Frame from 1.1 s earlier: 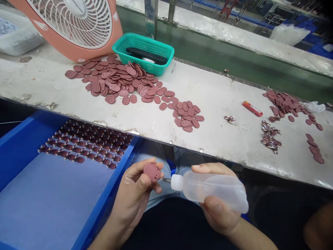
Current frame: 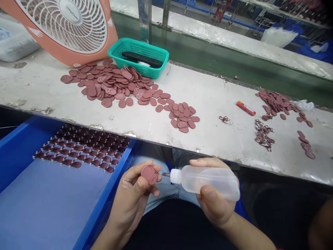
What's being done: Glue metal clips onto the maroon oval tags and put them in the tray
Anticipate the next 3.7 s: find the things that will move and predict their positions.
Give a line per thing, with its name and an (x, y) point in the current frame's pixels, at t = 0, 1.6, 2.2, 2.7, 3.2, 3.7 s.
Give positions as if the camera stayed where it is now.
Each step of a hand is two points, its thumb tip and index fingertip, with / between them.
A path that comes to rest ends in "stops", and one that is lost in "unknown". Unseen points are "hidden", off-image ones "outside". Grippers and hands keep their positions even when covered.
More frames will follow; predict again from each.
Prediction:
translucent glue bottle: (206, 182) (159, 126) stops
maroon oval tag: (149, 175) hidden (166, 177) (167, 175) (164, 174) (161, 170)
small metal clip: hidden (222, 122) (177, 170) (174, 173) (169, 178) (167, 178)
right hand: (198, 190)/(193, 164) (218, 122)/(212, 115) (177, 177)/(176, 170) (174, 180)/(174, 174) (170, 185)/(171, 183) (166, 186)/(168, 182)

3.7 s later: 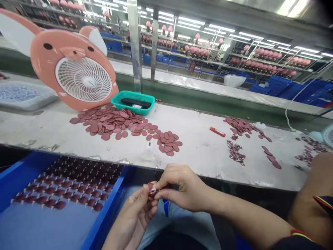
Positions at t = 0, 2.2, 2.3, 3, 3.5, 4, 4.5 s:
translucent glue bottle: (149, 149) (149, 149) (149, 149) (149, 149) (149, 149) (149, 149) (181, 153)
maroon oval tag: (151, 190) (87, 185) (76, 188) (64, 214) (66, 211) (71, 208) (71, 208)
left hand: (152, 186)/(152, 186) (87, 185)/(82, 192) (78, 188)/(71, 196) (64, 210)/(62, 215) (61, 207)/(55, 213) (129, 154)/(131, 147) (155, 140)/(156, 134)
right hand: (152, 197)/(155, 195) (177, 116)/(179, 114) (181, 108)/(183, 106) unknown

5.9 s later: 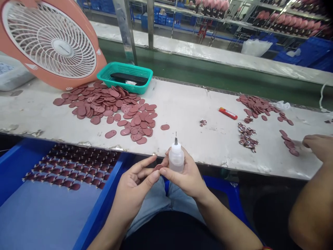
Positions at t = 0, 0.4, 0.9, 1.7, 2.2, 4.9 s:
translucent glue bottle: (176, 160) (168, 166) (200, 172) (182, 195) (185, 194) (163, 105)
maroon oval tag: (158, 168) (150, 189) (136, 181) (136, 186) (135, 186) (119, 157)
left hand: (160, 171)/(155, 157) (149, 183)/(156, 174) (126, 178)/(138, 168) (131, 187)/(140, 174) (131, 186)/(139, 173) (113, 152)/(124, 151)
right hand: (160, 172)/(168, 156) (154, 178)/(160, 161) (199, 183)/(190, 160) (179, 202)/(172, 177) (175, 208)/(173, 177) (184, 65)/(182, 70)

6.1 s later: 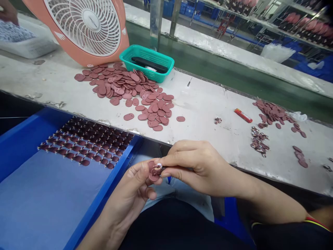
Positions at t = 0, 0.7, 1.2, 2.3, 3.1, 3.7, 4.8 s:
maroon oval tag: (153, 171) (156, 177) (157, 176) (152, 171) (143, 149) (88, 164) (82, 162)
small metal clip: (158, 168) (159, 188) (155, 188) (154, 171) (141, 155) (82, 166) hidden
left hand: (153, 161)/(156, 169) (155, 173)/(162, 169) (156, 172)/(163, 170) (150, 163)/(155, 169) (131, 162)/(135, 160) (90, 163)/(93, 164) (90, 156)/(86, 155)
right hand: (163, 174)/(154, 170) (168, 189)/(155, 186) (167, 186)/(154, 184) (163, 176)/(151, 165) (148, 159)/(143, 154) (127, 178)/(121, 174) (182, 127)/(186, 118)

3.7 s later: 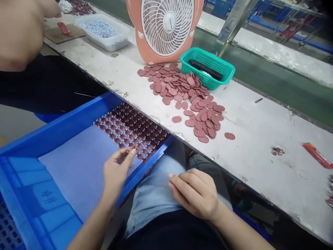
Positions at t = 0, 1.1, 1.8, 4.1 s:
translucent glue bottle: (245, 113) (245, 113) (240, 143) (273, 218)
maroon oval tag: (132, 149) (124, 146) (129, 148) (129, 148)
maroon oval tag: hidden hidden (200, 150) (203, 178)
left hand: (135, 150)/(133, 150) (133, 142)/(128, 140) (197, 148)/(200, 147) (207, 181)/(204, 169)
right hand: (172, 181)/(170, 175) (238, 146)/(248, 137) (220, 146)/(226, 140) (256, 224)/(243, 189)

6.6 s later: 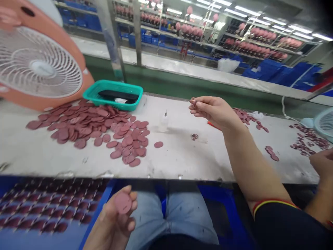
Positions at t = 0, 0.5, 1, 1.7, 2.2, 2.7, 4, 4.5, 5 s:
maroon oval tag: (123, 203) outside (130, 248) (134, 248) (134, 247) (130, 246) (105, 222) (64, 243) (66, 242)
small metal clip: (193, 102) outside outside hidden outside outside outside outside (53, 249)
left hand: (114, 200)/(121, 188) (121, 249)/(138, 245) (124, 242)/(136, 237) (133, 242)/(141, 236) (137, 241)/(142, 242) (131, 237)/(140, 235) (88, 239)/(109, 223) (62, 242)/(67, 239) (67, 236)/(66, 240)
right hand: (192, 103)/(189, 104) (140, 245)/(135, 235) (139, 249)/(133, 243) outside outside outside (114, 231)/(106, 229) outside (123, 226)/(115, 228)

